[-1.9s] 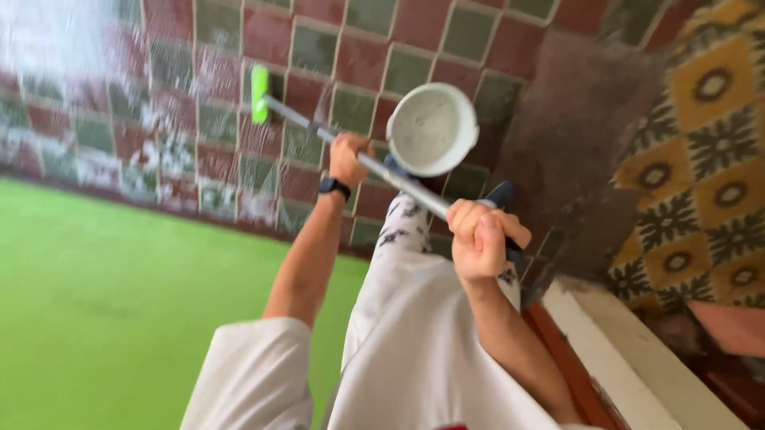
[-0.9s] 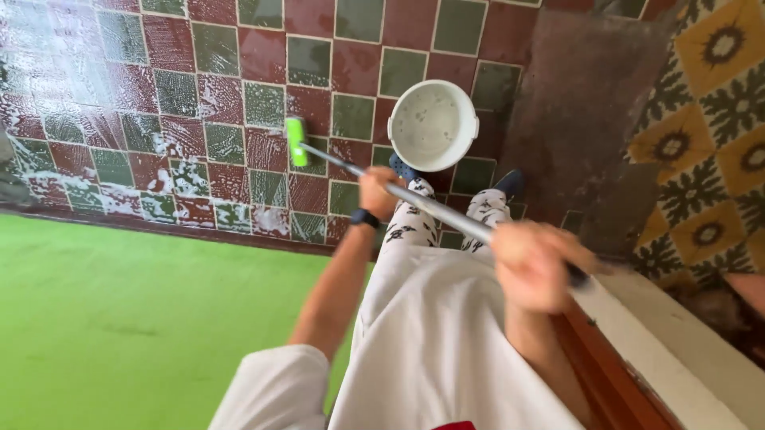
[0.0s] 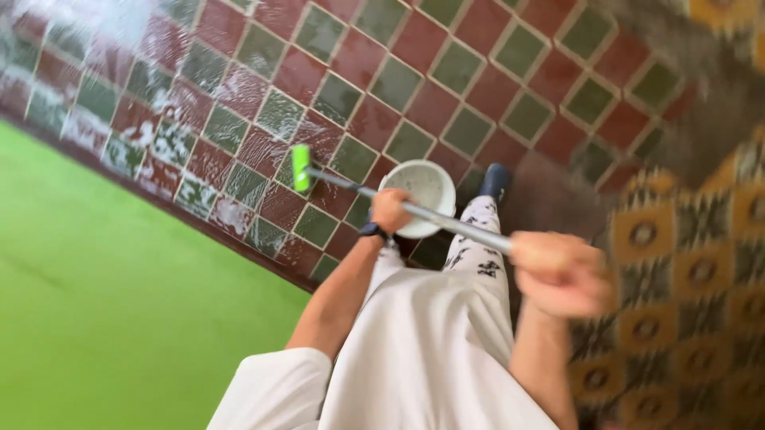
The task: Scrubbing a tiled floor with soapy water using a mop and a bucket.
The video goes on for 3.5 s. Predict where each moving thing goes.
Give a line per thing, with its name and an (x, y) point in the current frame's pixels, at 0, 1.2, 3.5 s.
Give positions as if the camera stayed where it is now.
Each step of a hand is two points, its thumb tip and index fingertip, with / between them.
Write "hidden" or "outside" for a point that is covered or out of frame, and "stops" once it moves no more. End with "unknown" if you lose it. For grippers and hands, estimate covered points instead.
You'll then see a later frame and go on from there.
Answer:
long-handled mop with green scrub head: (418, 211) (586, 11) outside
left hand: (413, 205)/(412, 206) (539, 51)/(535, 58) (405, 30)/(408, 45)
right hand: (574, 275)/(555, 283) outside outside

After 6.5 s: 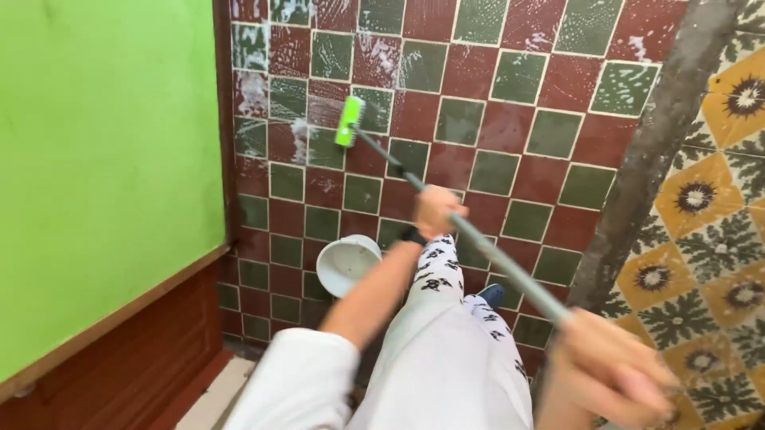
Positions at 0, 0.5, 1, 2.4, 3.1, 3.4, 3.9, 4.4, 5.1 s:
long-handled mop with green scrub head: (460, 223) (556, 192) (582, 248) outside outside outside outside outside (534, 399)
white plastic bucket: (348, 265) (348, 265) (348, 265) (348, 265) outside outside (494, 284) stops
left hand: (464, 208)/(456, 216) (583, 233)/(574, 234) (558, 239)/(554, 237) outside outside outside outside outside (509, 344)/(511, 339)
right hand: (646, 355)/(593, 350) outside outside outside outside outside outside outside outside

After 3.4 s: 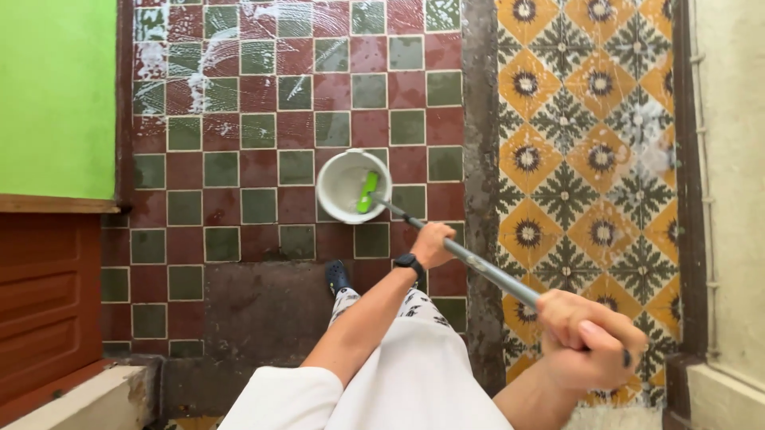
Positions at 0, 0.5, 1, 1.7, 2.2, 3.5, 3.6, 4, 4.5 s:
long-handled mop with green scrub head: (458, 250) (497, 255) (527, 260) (382, 120) (332, 62) (368, 69) (361, 84) (325, 111) (296, 179)
white plastic bucket: (354, 188) (392, 177) stops
left hand: (453, 251)/(446, 249) (478, 257)/(476, 259) (506, 256)/(499, 259) (381, 147)/(382, 143) (340, 99)/(343, 99) (355, 132)/(354, 124) (360, 115)/(362, 113) (330, 149)/(325, 145) (313, 196)/(311, 195)
right hand: (581, 328)/(581, 352) (654, 328)/(627, 355) outside (441, 163)/(421, 175) (349, 83)/(327, 94) (334, 163)/(316, 170) (337, 135)/(322, 134) (286, 132)/(269, 150) (235, 251)/(224, 260)

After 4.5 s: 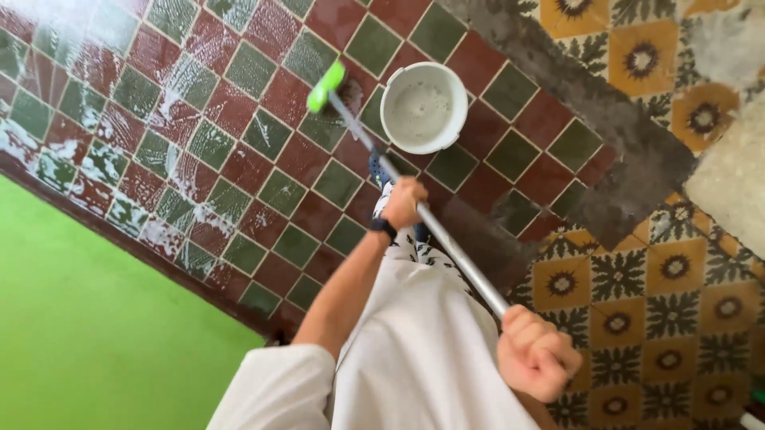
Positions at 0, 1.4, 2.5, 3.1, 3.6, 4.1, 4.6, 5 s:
long-handled mop with green scrub head: (424, 213) (447, 226) outside outside outside outside outside (762, 133)
left hand: (422, 202)/(421, 203) (431, 220)/(428, 218) (363, 47)/(365, 40) outside outside (689, 36)/(688, 37) (674, 131)/(678, 123) (642, 124)/(627, 133)
right hand: (534, 343)/(534, 358) (598, 335)/(592, 352) (436, 12)/(429, 34) outside outside outside outside outside

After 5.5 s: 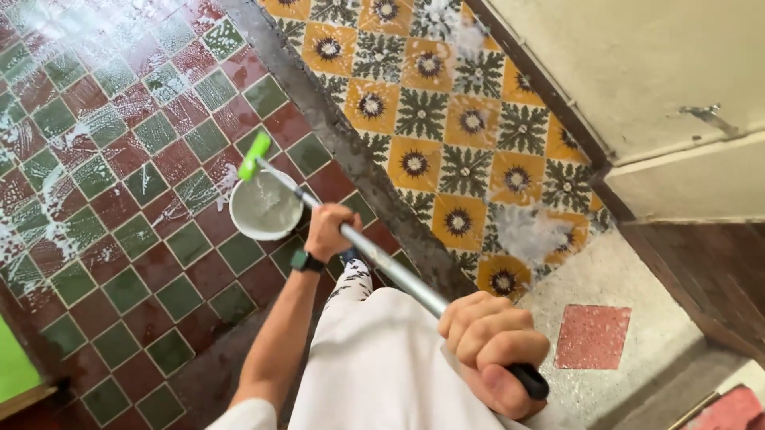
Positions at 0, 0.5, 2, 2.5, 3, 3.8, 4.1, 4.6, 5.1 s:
long-handled mop with green scrub head: (353, 235) (311, 151) (227, 14) (260, 15) (269, 25) (179, 186) (163, 235) (213, 405) (238, 400)
left hand: (352, 217)/(350, 231) (330, 166)/(337, 169) (263, 63)/(247, 58) (276, 51)/(271, 52) (296, 62)/(287, 65) (226, 198)/(227, 199) (221, 229)/(216, 232) (260, 355)/(266, 353) (288, 356)/(276, 350)
right hand: (477, 367)/(478, 367) (362, 195)/(370, 207) outside (294, 5)/(302, 16) (284, 15)/(277, 27) (104, 225)/(121, 247) (75, 347)/(95, 361) outside outside

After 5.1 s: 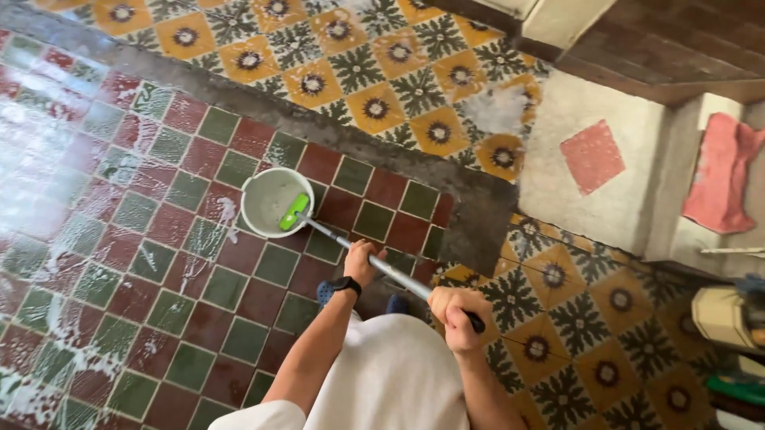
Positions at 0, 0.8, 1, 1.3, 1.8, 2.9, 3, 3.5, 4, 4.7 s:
long-handled mop with green scrub head: (380, 264) (435, 291) (449, 300) (444, 294) (323, 213) (193, 139) (194, 132) (241, 149) (283, 130) (210, 98)
white plastic bucket: (277, 203) (333, 236) (343, 223) stops
left hand: (387, 253)/(375, 257) (451, 281)/(429, 289) (464, 288)/(437, 295) (454, 273)/(431, 287) (334, 217)/(336, 211) (238, 174)/(234, 175) (232, 166)/(234, 163) (270, 184)/(272, 181) (305, 167)/(303, 165) (238, 136)/(236, 136)
right hand: (446, 306)/(455, 328) (547, 362)/(554, 379) (599, 387)/(600, 410) (701, 420)/(664, 426) (416, 257)/(419, 273) (151, 90)/(164, 121) (176, 100)/(179, 122) (232, 116)/(236, 136) (288, 110)/(293, 131) (188, 64)/(185, 87)

